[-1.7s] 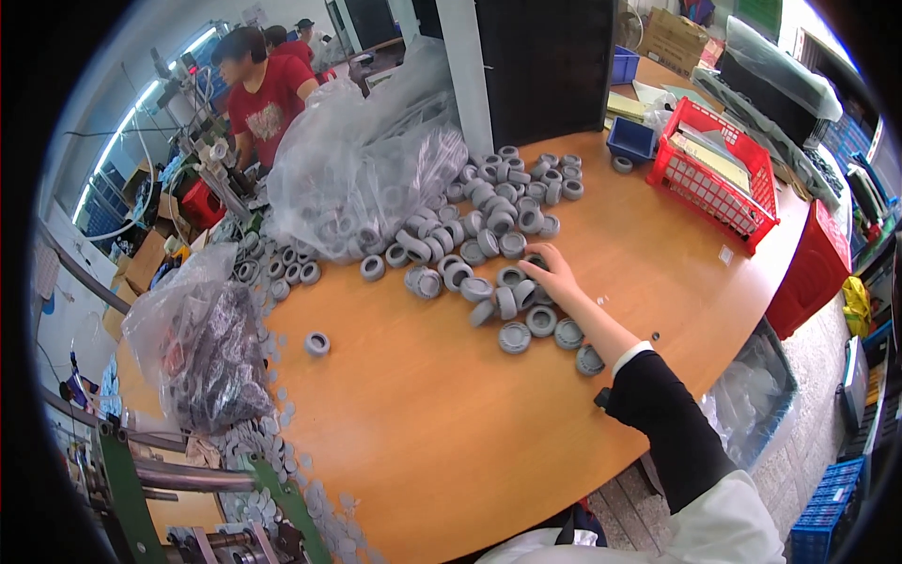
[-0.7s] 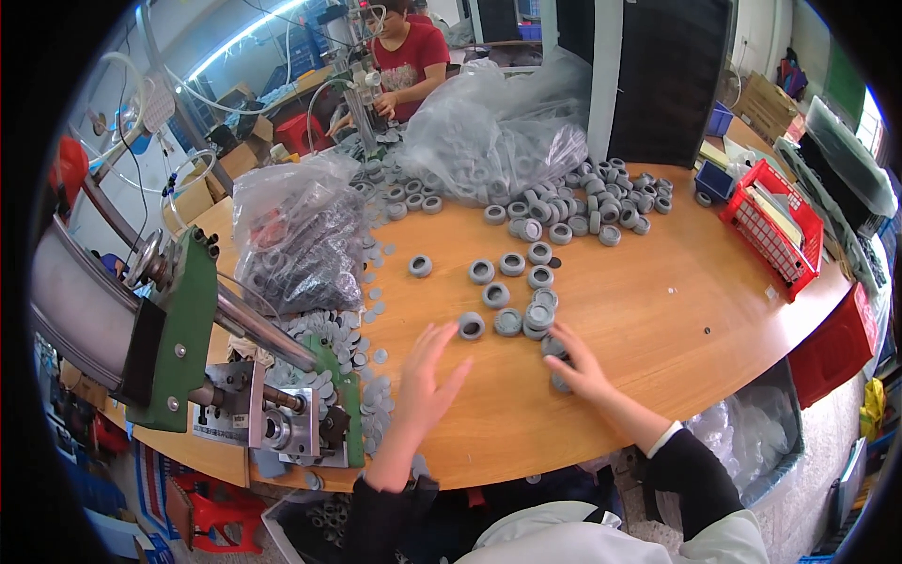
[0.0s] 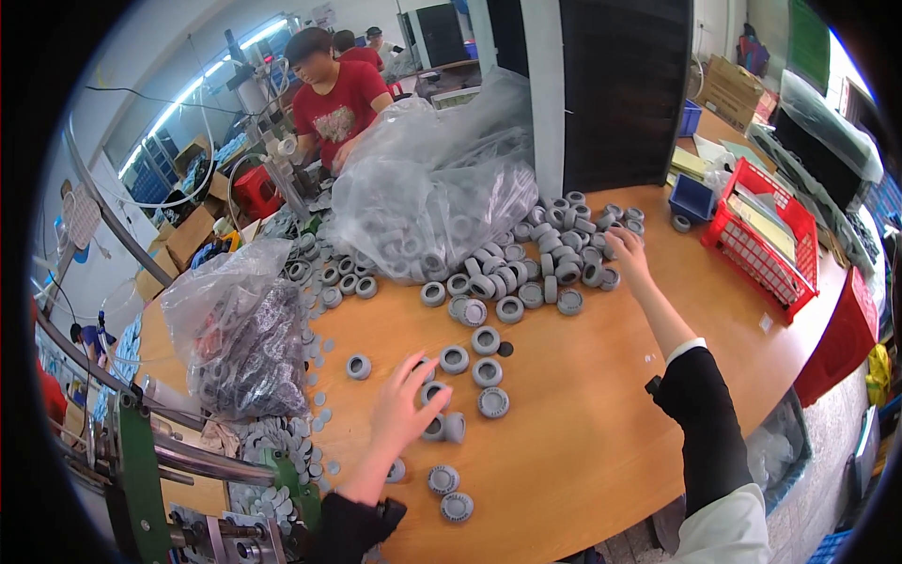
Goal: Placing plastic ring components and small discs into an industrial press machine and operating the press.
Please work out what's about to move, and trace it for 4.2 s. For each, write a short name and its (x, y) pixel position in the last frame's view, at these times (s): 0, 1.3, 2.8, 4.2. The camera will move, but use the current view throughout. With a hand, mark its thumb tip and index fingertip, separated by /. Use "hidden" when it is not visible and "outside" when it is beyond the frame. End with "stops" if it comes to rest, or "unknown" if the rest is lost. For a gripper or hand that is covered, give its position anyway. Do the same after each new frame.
pile of gray plastic rings: (552, 258) (529, 302) (442, 406) (447, 404)
left hand: (448, 393)/(433, 361) (531, 300)/(518, 290) (473, 413)/(486, 381) (515, 298)/(512, 268)
right hand: (607, 236)/(608, 234) (549, 261)/(547, 259) (497, 401)/(503, 382) (536, 234)/(536, 213)

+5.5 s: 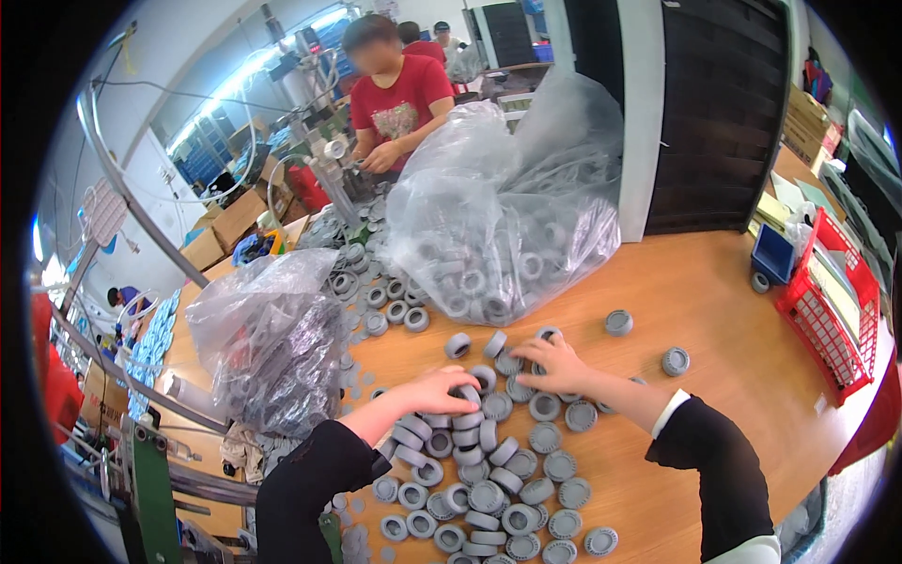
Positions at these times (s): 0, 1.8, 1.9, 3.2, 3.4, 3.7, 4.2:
gray plastic ring: (760, 282) (748, 285) (745, 287) (615, 462) (447, 562) outside outside
left hand: (474, 411)/(476, 390) (355, 496)/(355, 466) (353, 496)/(353, 468) outside outside (274, 550)/(252, 537) (277, 545)/(247, 533)
right hand: (519, 385)/(512, 354) (749, 296)/(758, 289) (747, 293)/(755, 287) (603, 473)/(619, 446) outside/(447, 545) outside outside

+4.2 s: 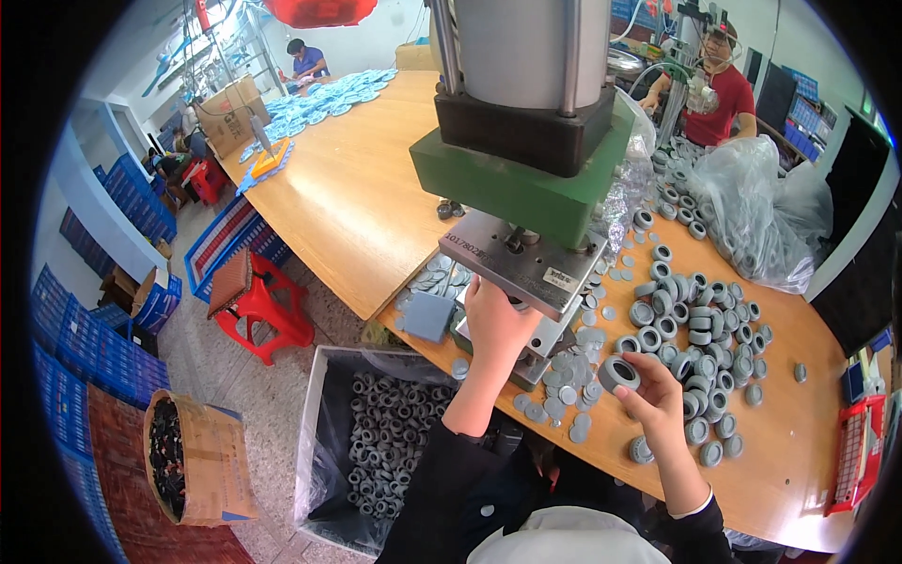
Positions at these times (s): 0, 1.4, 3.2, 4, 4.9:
gray plastic ring: (619, 375) (621, 374) (489, 319) (396, 395) hidden
gray plastic ring: hidden hidden (639, 316) (515, 312) (508, 309)
left hand: (550, 295)/(512, 264) (527, 300)/(512, 267) (435, 315)/(435, 299) (410, 385)/(371, 379) (443, 309)/(443, 293)
right hand: (615, 393)/(625, 356) (625, 394)/(636, 360) (626, 326)/(642, 315) (515, 334)/(542, 302) (671, 399)/(675, 379)

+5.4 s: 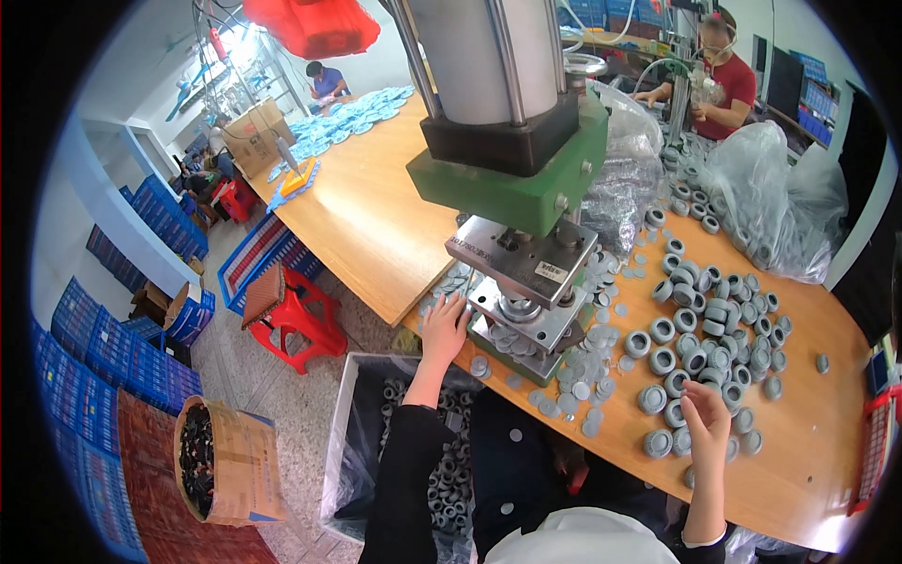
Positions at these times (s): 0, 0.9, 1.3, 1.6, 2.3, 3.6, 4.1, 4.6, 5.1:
gray plastic ring: (653, 399) (653, 399) (653, 399) (653, 399) (648, 379) (518, 313) (476, 329) hidden hidden
gray plastic ring: (637, 343) (637, 343) (637, 343) (637, 343) (637, 343) (649, 334) (555, 317) (514, 308) hidden
left hand: (467, 313)/(463, 298) (537, 387)/(517, 366) (533, 380)/(530, 370) (533, 296)/(509, 264) (408, 371)/(388, 364) (479, 313)/(467, 283) (505, 322)/(474, 307) (462, 316)/(463, 303) (473, 321)/(453, 293)
right hand: (683, 404)/(687, 385) (677, 406)/(680, 390) (658, 394)/(661, 378) (665, 388)/(669, 375) (637, 400)/(651, 363) (641, 349)/(652, 321) (552, 341)/(572, 296) (566, 344)/(575, 309) (649, 342)/(670, 328)

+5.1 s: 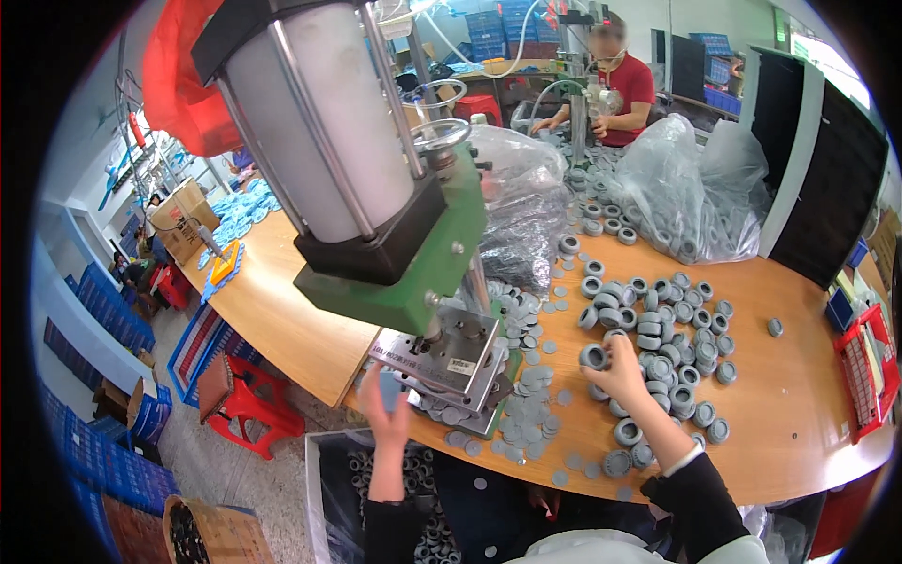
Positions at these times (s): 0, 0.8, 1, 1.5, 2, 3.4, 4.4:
gray plastic ring: (596, 357) (435, 377) (441, 375) (412, 400) (386, 422) hidden hidden
gray plastic ring: (599, 382) (599, 382) (599, 382) (602, 372) (452, 374) hidden hidden
gray plastic ring: hidden hidden hidden hidden hidden (576, 311) (429, 379)
left hand: (404, 391)/(380, 367) (390, 397)/(365, 378) (399, 383)/(397, 367) (421, 385)/(385, 355) (408, 409)/(368, 402) (465, 343)/(440, 325) (396, 389)/(390, 375)
right hand: (585, 368)/(604, 348) (438, 387)/(441, 361) (494, 406)/(513, 355) (594, 394)/(597, 362) (453, 392)/(465, 352) (578, 328)/(574, 308) (518, 436)/(535, 370)

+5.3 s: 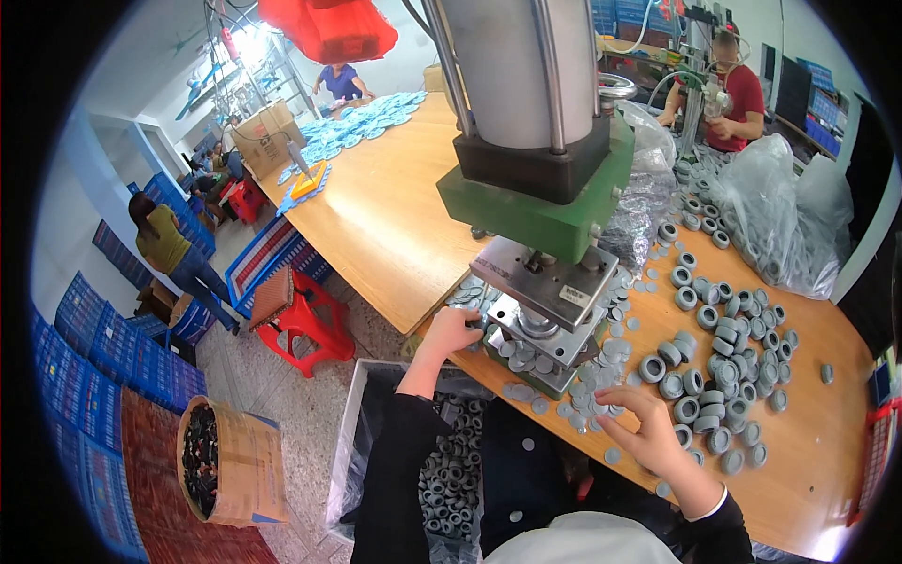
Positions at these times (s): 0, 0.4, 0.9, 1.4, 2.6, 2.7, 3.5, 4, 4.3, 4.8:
gray plastic ring: hidden hidden (560, 413) (645, 378) hidden hidden hidden (429, 375) hidden hidden
gray plastic ring: hidden hidden hidden hidden (681, 359) (681, 359) (681, 340) (542, 328) (547, 325) (529, 324)
left hand: (477, 333)/(478, 317) (475, 333)/(474, 314) (550, 403)/(525, 341) (572, 299)/(551, 277) (473, 329)/(468, 312) (473, 331)/(466, 313) (558, 314)/(538, 280) (447, 364)/(416, 359) (446, 347)/(426, 334) (484, 323)/(482, 310)
right hand: (603, 422)/(604, 404) (566, 434)/(567, 416) (538, 436)/(546, 400) (631, 405)/(656, 358) (688, 365)/(676, 342) (688, 369)/(675, 346) (666, 364)/(678, 323) (537, 351)/(559, 313) (544, 345)/(554, 316) (553, 367)/(577, 337)

